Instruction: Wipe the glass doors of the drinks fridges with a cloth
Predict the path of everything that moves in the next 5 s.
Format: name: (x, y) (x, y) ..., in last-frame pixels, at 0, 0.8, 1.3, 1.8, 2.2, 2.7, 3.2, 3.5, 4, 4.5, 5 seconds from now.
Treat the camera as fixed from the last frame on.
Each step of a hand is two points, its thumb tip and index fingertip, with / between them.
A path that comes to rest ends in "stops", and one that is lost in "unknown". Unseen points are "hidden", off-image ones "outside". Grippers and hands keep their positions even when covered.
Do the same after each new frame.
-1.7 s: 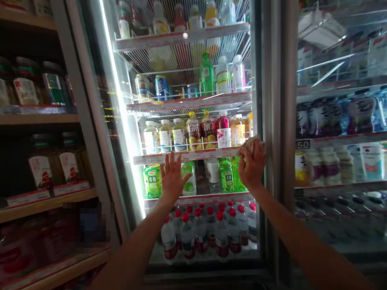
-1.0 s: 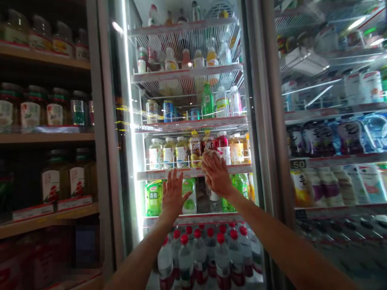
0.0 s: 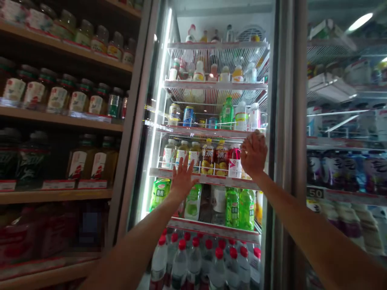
small crumpled whitish cloth: (255, 142) (218, 163) (220, 169) (219, 171) (253, 164) (248, 173) (242, 173) (252, 162) (246, 170) (237, 179) (220, 185)
right hand: (243, 148)/(244, 138) (217, 177)/(209, 164) (219, 183)/(212, 170) (218, 185)/(211, 174) (245, 177)/(242, 166) (240, 186)/(236, 173) (234, 187)/(231, 174) (242, 172)/(239, 160) (241, 182)/(235, 170) (235, 193)/(227, 180) (223, 196)/(212, 185)

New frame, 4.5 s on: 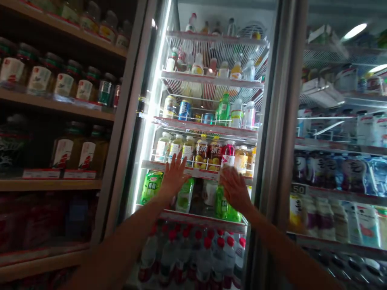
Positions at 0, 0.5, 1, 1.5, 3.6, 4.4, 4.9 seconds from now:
small crumpled whitish cloth: (229, 175) (213, 180) (207, 181) (227, 177) (225, 101) (241, 70) (245, 54)
left hand: (190, 175)/(186, 157) (188, 179)/(185, 161) (188, 179)/(186, 161) (188, 179)/(186, 161) (178, 113)/(175, 101) (165, 80)/(165, 70) (162, 76)/(163, 59)
right hand: (226, 187)/(219, 175) (214, 190)/(205, 179) (211, 193)/(199, 183) (229, 189)/(220, 176) (205, 116)/(206, 103) (224, 80)/(229, 68) (235, 63)/(241, 47)

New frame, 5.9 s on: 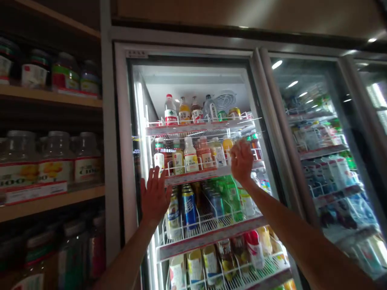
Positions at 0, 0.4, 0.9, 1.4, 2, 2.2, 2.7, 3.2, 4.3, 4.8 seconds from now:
small crumpled whitish cloth: (242, 148) (186, 162) (151, 147) (174, 150) (153, 149) (203, 193) (194, 203) (195, 189) (222, 174) (230, 187)
left hand: (170, 185)/(165, 169) (179, 180)/(176, 165) (159, 152)/(157, 143) (178, 159)/(179, 148) (169, 159)/(169, 146) (199, 206)/(210, 199) (188, 217)/(199, 211) (191, 200)/(200, 193) (217, 185)/(225, 180) (225, 200)/(234, 195)
right hand: (230, 156)/(227, 145) (185, 176)/(183, 158) unknown

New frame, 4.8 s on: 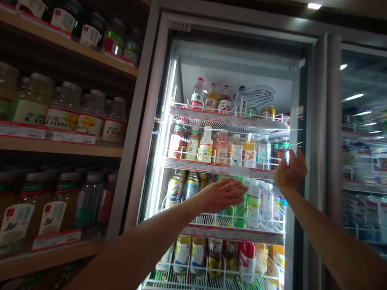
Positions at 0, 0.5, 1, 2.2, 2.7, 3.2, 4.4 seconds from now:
small crumpled whitish cloth: (240, 189) (225, 188) (207, 213) (192, 176) (196, 188) (204, 170) (215, 174)
left hand: (231, 201)/(242, 199) (216, 200)/(226, 196) (195, 225)/(206, 223) (184, 189)/(196, 182) (186, 200)/(198, 194) (198, 180)/(208, 172) (208, 183)/(219, 178)
right hand: (283, 161)/(288, 150) (283, 162)/(288, 150) (283, 162)/(290, 151) (282, 163)/(289, 151) (282, 163)/(289, 150) (278, 160)/(284, 150) (251, 155)/(252, 143)

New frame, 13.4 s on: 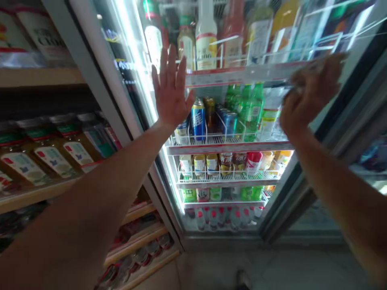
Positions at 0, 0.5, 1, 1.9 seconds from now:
left hand: (197, 91)/(183, 58) (195, 92)/(183, 64) (195, 100)/(188, 67) (193, 104)/(194, 74)

